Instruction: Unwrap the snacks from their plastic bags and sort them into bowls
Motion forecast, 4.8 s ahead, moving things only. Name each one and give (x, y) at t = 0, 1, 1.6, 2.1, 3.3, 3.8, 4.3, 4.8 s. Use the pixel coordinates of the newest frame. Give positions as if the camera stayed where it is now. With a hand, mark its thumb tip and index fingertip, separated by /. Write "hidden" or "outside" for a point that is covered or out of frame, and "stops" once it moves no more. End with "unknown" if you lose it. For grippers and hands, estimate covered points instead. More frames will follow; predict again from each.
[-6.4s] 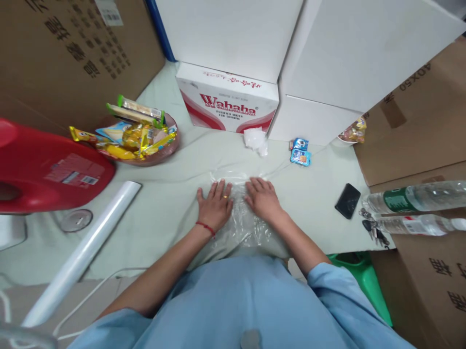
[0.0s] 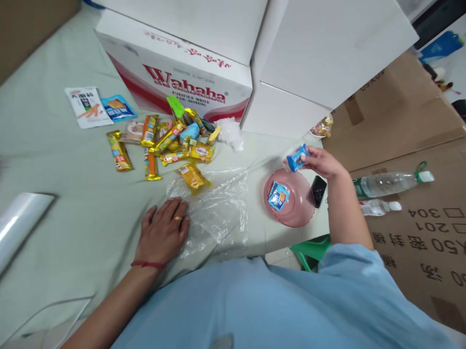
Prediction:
pink bowl: (290, 198) hidden (291, 171) stops
small dark blue cookie packet: (296, 158) (294, 177) stops
light blue snack packet: (189, 133) (189, 133) (189, 133) (189, 133) (197, 209) (228, 185) (222, 208) (243, 192)
left hand: (186, 219)/(190, 202) (188, 222)/(190, 204) (191, 231)/(193, 210) (196, 234)/(196, 212) (196, 234)/(197, 213) (194, 233)/(195, 212) stops

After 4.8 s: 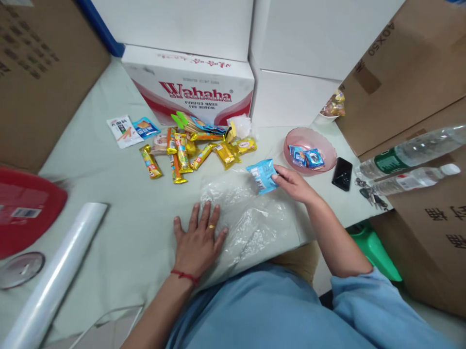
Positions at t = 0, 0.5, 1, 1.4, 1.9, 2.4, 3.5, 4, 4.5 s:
clear plastic sheet: (248, 221) (248, 221) (248, 221) (248, 221) (242, 222) (237, 201) (230, 198) (240, 200) (238, 199)
light blue snack packet: (264, 176) (271, 200) (237, 201) (233, 205) (241, 202) stops
left hand: (223, 227)/(219, 205) (228, 232)/(216, 205) (228, 231)/(212, 203) (218, 226)/(215, 205) (203, 256)/(219, 240) (201, 206)/(205, 197) (234, 211)/(246, 201) (223, 194)/(220, 164) (210, 197)/(212, 196)
right hand: (269, 178)/(259, 170) (271, 192)/(266, 194) (238, 208)/(231, 189) (242, 211)/(229, 195) (275, 241)/(266, 235) (262, 185)/(260, 189) (243, 198)/(233, 196) (249, 207)/(234, 206) (249, 207)/(234, 205)

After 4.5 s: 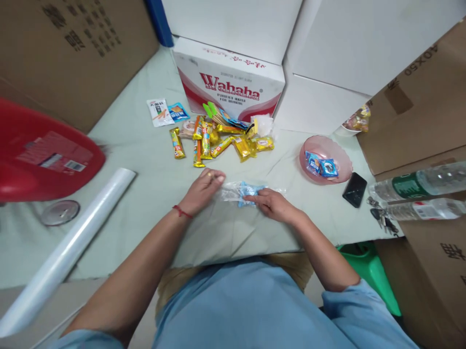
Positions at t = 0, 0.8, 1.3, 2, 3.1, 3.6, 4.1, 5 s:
clear plastic sheet: (248, 193) (255, 189) (254, 189) (244, 185) hidden (316, 152) stops
light blue snack packet: (251, 194) (252, 187) (251, 189) (244, 185) hidden (316, 152) stops
crumpled clear plastic sheet: (263, 124) (263, 124) (263, 124) (263, 124) (263, 124) (263, 124) (263, 124) (273, 126)
white snack sachet: (159, 111) (159, 111) (159, 111) (159, 111) (159, 111) (160, 106) (178, 117) (210, 136)
left hand: (223, 185)/(224, 185) (257, 202)/(263, 200) (254, 209)/(264, 202) (221, 230)/(229, 226) (211, 223)/(218, 219) (170, 111)/(166, 103) unknown
right hand: (257, 203)/(243, 198) (267, 217)/(254, 211) (269, 189)/(268, 193) (221, 201)/(231, 189) unknown

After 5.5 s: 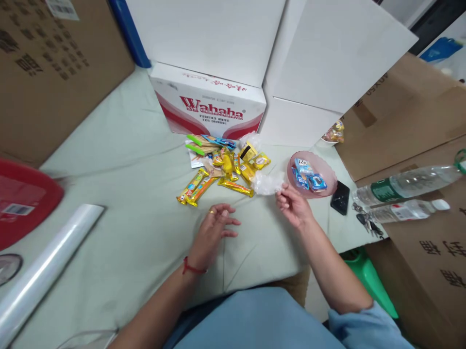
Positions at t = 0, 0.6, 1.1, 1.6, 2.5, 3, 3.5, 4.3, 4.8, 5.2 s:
crumpled clear plastic sheet: (268, 182) (250, 209) (245, 213) (258, 205) (250, 206) (253, 217) (249, 223) (239, 215) (230, 219) (243, 217)
left hand: (229, 209)/(231, 208) (233, 203)/(229, 207) (226, 199)/(225, 213) (230, 206)/(229, 206) (217, 203)/(217, 205) (264, 251)/(268, 243) (245, 211)/(238, 215) (207, 226)/(196, 229) (205, 227)/(202, 210) (200, 210)/(200, 211)
right hand: (280, 190)/(283, 186) (268, 219)/(268, 219) (266, 204)/(266, 208) (275, 203)/(275, 204) (284, 202)/(287, 198) (260, 223)/(257, 218) (262, 236)/(245, 222) (275, 226)/(274, 222) (258, 214)/(251, 207) (275, 216)/(278, 221)

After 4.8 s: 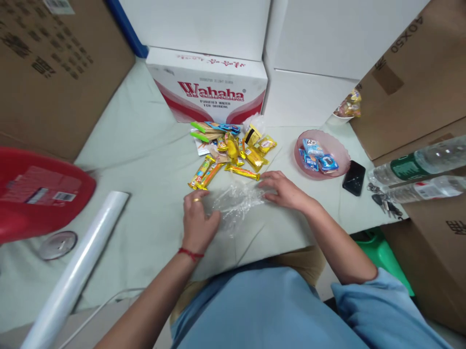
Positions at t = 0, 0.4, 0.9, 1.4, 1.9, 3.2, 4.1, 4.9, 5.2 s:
crumpled clear plastic sheet: (238, 202) (250, 200) (250, 203) (255, 200) (259, 202) (262, 213) (251, 224) stops
yellow cake packet: (255, 157) (255, 157) (255, 157) (255, 157) (255, 157) (255, 157) (255, 157) (259, 150) (249, 195)
left hand: (215, 209)/(211, 194) (210, 194)/(210, 196) (212, 186)/(217, 189) (213, 181)/(216, 186) (222, 184)/(221, 186) (220, 185)/(208, 181) (235, 204)/(228, 185) (232, 202)/(229, 187) (231, 203)/(228, 187)
right hand: (264, 197)/(257, 191) (280, 198)/(285, 203) (279, 195)/(280, 204) (253, 241)/(248, 221) (249, 229)/(251, 224) (218, 250)/(222, 249) (274, 197)/(269, 187) (263, 142)/(262, 144) (263, 198)/(258, 194)

